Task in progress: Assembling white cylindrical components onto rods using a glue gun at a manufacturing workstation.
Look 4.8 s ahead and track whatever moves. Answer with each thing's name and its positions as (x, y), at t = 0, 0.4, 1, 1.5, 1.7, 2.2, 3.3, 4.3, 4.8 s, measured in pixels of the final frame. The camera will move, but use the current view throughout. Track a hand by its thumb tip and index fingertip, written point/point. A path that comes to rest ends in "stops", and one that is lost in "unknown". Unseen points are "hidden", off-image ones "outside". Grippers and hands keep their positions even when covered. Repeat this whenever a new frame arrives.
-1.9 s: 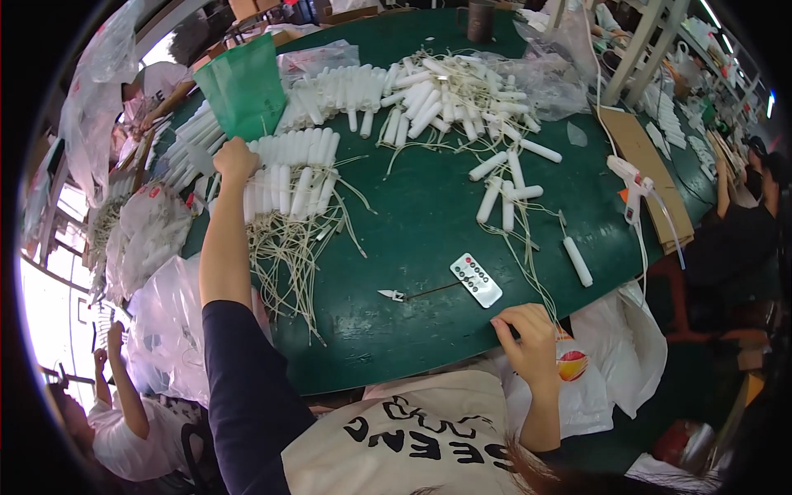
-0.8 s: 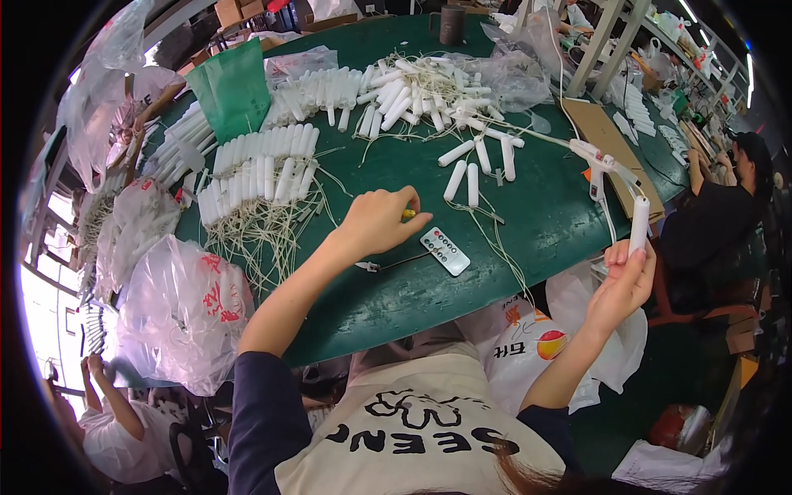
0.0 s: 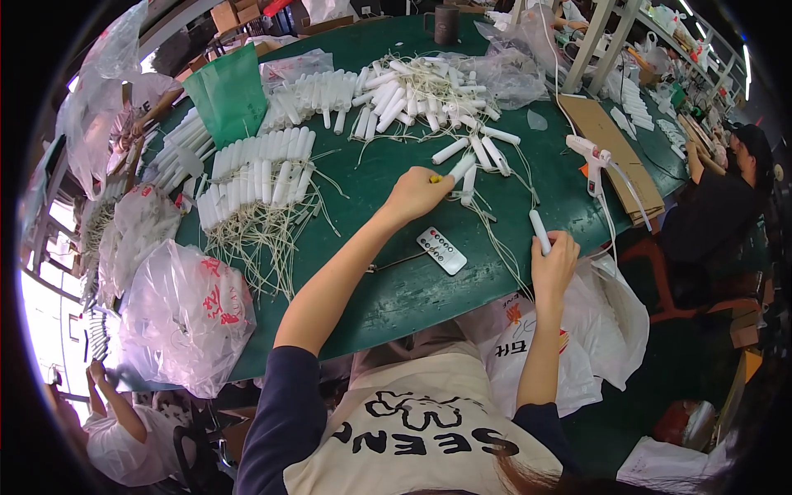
white candle tube with string: (459, 170) (526, 268) (507, 329) (482, 316) (474, 317) (471, 324) (454, 311) (422, 331) (427, 332)
small remote control: (442, 250) (442, 250) (442, 250) (442, 250) (442, 250) (442, 250) (442, 250) (442, 250) (469, 272)
thin rod with flame-shaped bulb: (396, 262) (396, 262) (396, 262) (396, 262) (396, 262) (396, 262) (428, 311) (404, 335) (411, 334)
yellow batteries: (436, 178) (477, 277) (453, 292) hidden hidden hidden hidden hidden hidden
left hand: (452, 185)/(435, 194) (497, 284)/(491, 255) (443, 270)/(460, 245) (448, 299)/(482, 281) (446, 303)/(481, 279) (456, 298)/(483, 281) (438, 308)/(439, 300) (413, 333)/(423, 336) (418, 332)/(429, 334)
right hand: (540, 237)/(552, 235) (539, 276)/(516, 244) (482, 347)/(490, 331) (460, 321)/(470, 306) (452, 321)/(462, 304) (443, 321)/(452, 306) (438, 322)/(446, 307) (438, 258)/(452, 238) (469, 259)/(464, 270)

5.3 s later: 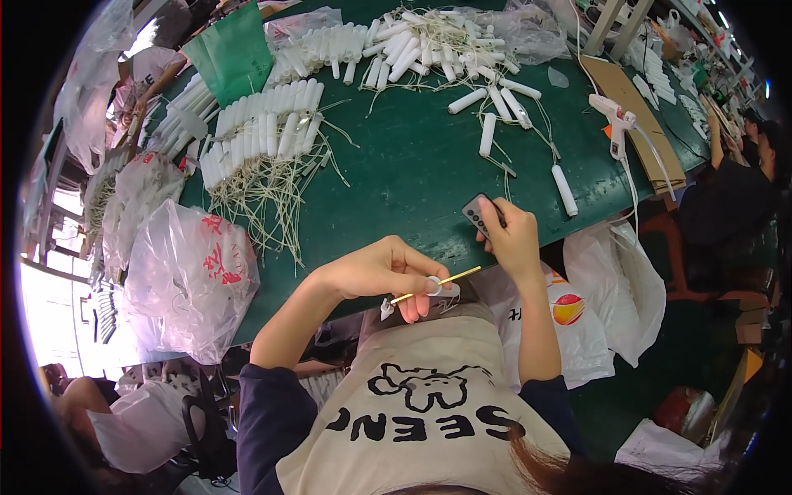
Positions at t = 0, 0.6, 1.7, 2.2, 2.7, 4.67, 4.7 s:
white candle tube with string: (442, 288) (433, 265) (457, 252) (457, 250) (445, 249) (246, 98) (248, 99)
thin rod with flame-shaped bulb: (427, 290) (408, 266) (405, 208) stops
left hand: (432, 290)/(444, 291) (420, 260)/(433, 265) (462, 203)/(469, 247) (439, 205)/(430, 248) (433, 198)/(424, 247) (255, 101)/(235, 106) (255, 101)/(235, 105)
right hand: (480, 204)/(484, 226) (473, 208)/(479, 197) (469, 263)/(465, 239) (470, 263)/(463, 237) (467, 262)/(455, 236) (468, 241)/(468, 234) (469, 242)/(469, 235)

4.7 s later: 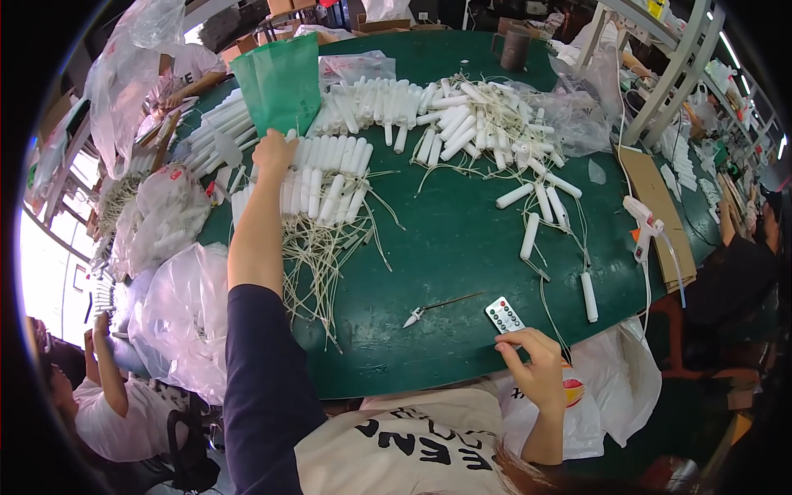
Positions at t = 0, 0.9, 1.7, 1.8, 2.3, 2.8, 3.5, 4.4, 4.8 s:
white candle tube with string: (589, 297) (585, 293) (688, 374) (682, 361) (583, 304) (578, 309) stops
white candle tube with string: (530, 236) (530, 236) (526, 237) (517, 230) (519, 187) (630, 292) (543, 388) (529, 382) (509, 388)
yellow batteries: hidden (451, 176) (510, 235) (504, 228) (487, 195) (566, 315) (540, 363) (524, 358) hidden
left hand: (299, 142)/(276, 140) (467, 170)/(443, 159) (518, 248)/(497, 239) (513, 241)/(492, 235) (507, 197)/(498, 204) (594, 335)/(584, 312) (538, 352)/(548, 326) (526, 348)/(549, 327) (499, 371)/(529, 353)
right hand: (503, 346)/(503, 339) (584, 294)/(597, 287) (688, 377)/(679, 370) (685, 367)/(674, 356) (580, 303)/(589, 295) (593, 350)/(599, 322) (529, 396)/(528, 376) (507, 385)/(520, 365) (485, 386)/(497, 365)

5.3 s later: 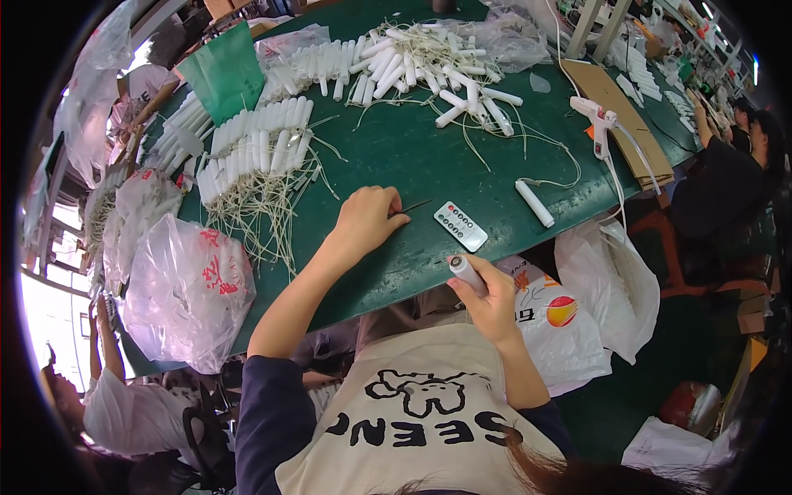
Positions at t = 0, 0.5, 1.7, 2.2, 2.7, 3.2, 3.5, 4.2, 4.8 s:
white candle tube with string: (469, 276) (463, 275) (452, 285) (428, 277) (432, 281) (444, 292) (449, 301) (457, 307) (462, 301)
small remote control: (460, 226) (460, 226) (460, 226) (459, 221) (462, 224) (501, 251) (498, 258) (502, 256) (509, 257)
thin rod with flame-shaped bulb: (403, 210) (392, 272) (421, 290) (393, 286) (397, 290) (420, 299) (426, 309) (435, 313) (440, 310)
left hand: (404, 218)/(392, 209) (435, 239)/(427, 251) (445, 283)/(459, 286) (422, 271)/(433, 276) (428, 274)/(442, 278) (442, 290)/(451, 296) (451, 303)/(459, 307) (461, 308)/(473, 313) (462, 304)/(474, 306)
right hand: (449, 281)/(456, 260) (446, 281)/(452, 262) (453, 290)/(455, 274) (450, 219)/(472, 202) (449, 230)/(470, 210) (492, 247)/(491, 241) (502, 242)/(492, 258) (503, 241)/(495, 256) (510, 242)/(506, 261)

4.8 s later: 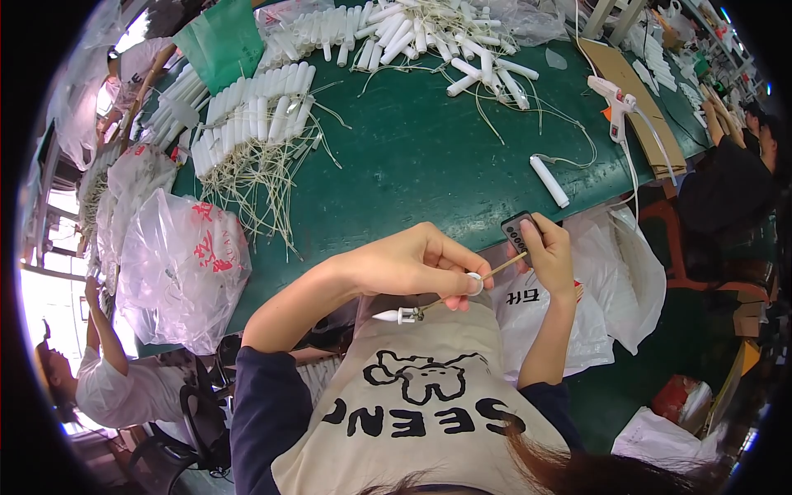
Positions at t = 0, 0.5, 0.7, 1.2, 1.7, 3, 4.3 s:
white candle tube with string: (473, 283) (470, 272) (470, 272) (476, 261) (476, 260) (471, 273) (478, 282)
small remote control: (522, 236) (519, 250) (519, 248) (511, 255) (512, 257) (511, 250) (517, 245)
thin rod with flame-shaped bulb: (452, 295) (447, 285) (447, 285) (450, 274) (446, 270) (448, 285) (445, 299)
left hand: (474, 287)/(486, 289) (473, 273)/(484, 278) (470, 272)/(482, 277) (476, 264)/(487, 267) (465, 266)/(486, 263) (467, 278)/(485, 277) (462, 293)/(485, 288)
right hand: (524, 220)/(518, 241) (511, 244)/(506, 252) (510, 245)/(506, 250) (482, 277)/(490, 256) (483, 277)/(497, 261) (497, 258)/(495, 248) (516, 230)/(513, 252)

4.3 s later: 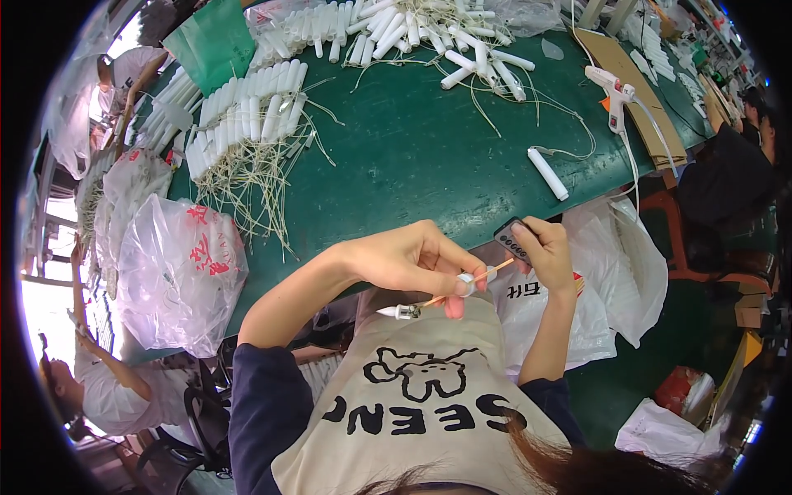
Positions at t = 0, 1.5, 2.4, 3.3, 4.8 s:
white candle tube with string: (476, 280) (487, 220) (444, 220) (375, 166) (233, 86)
small remote control: (516, 240) (476, 179) stops
thin rod with flame-shaped bulb: (443, 297) hidden hidden (411, 208) (411, 208)
yellow batteries: hidden hidden (430, 201) (336, 163) hidden
left hand: (460, 291)/(484, 285) (419, 182)/(415, 169) (440, 163)/(439, 211) (365, 155)/(376, 165) (243, 85)/(224, 93)
right hand: (514, 225)/(512, 247) (481, 234)/(482, 214) (463, 233)/(455, 207) (423, 228)/(453, 183) (485, 190)/(488, 178)

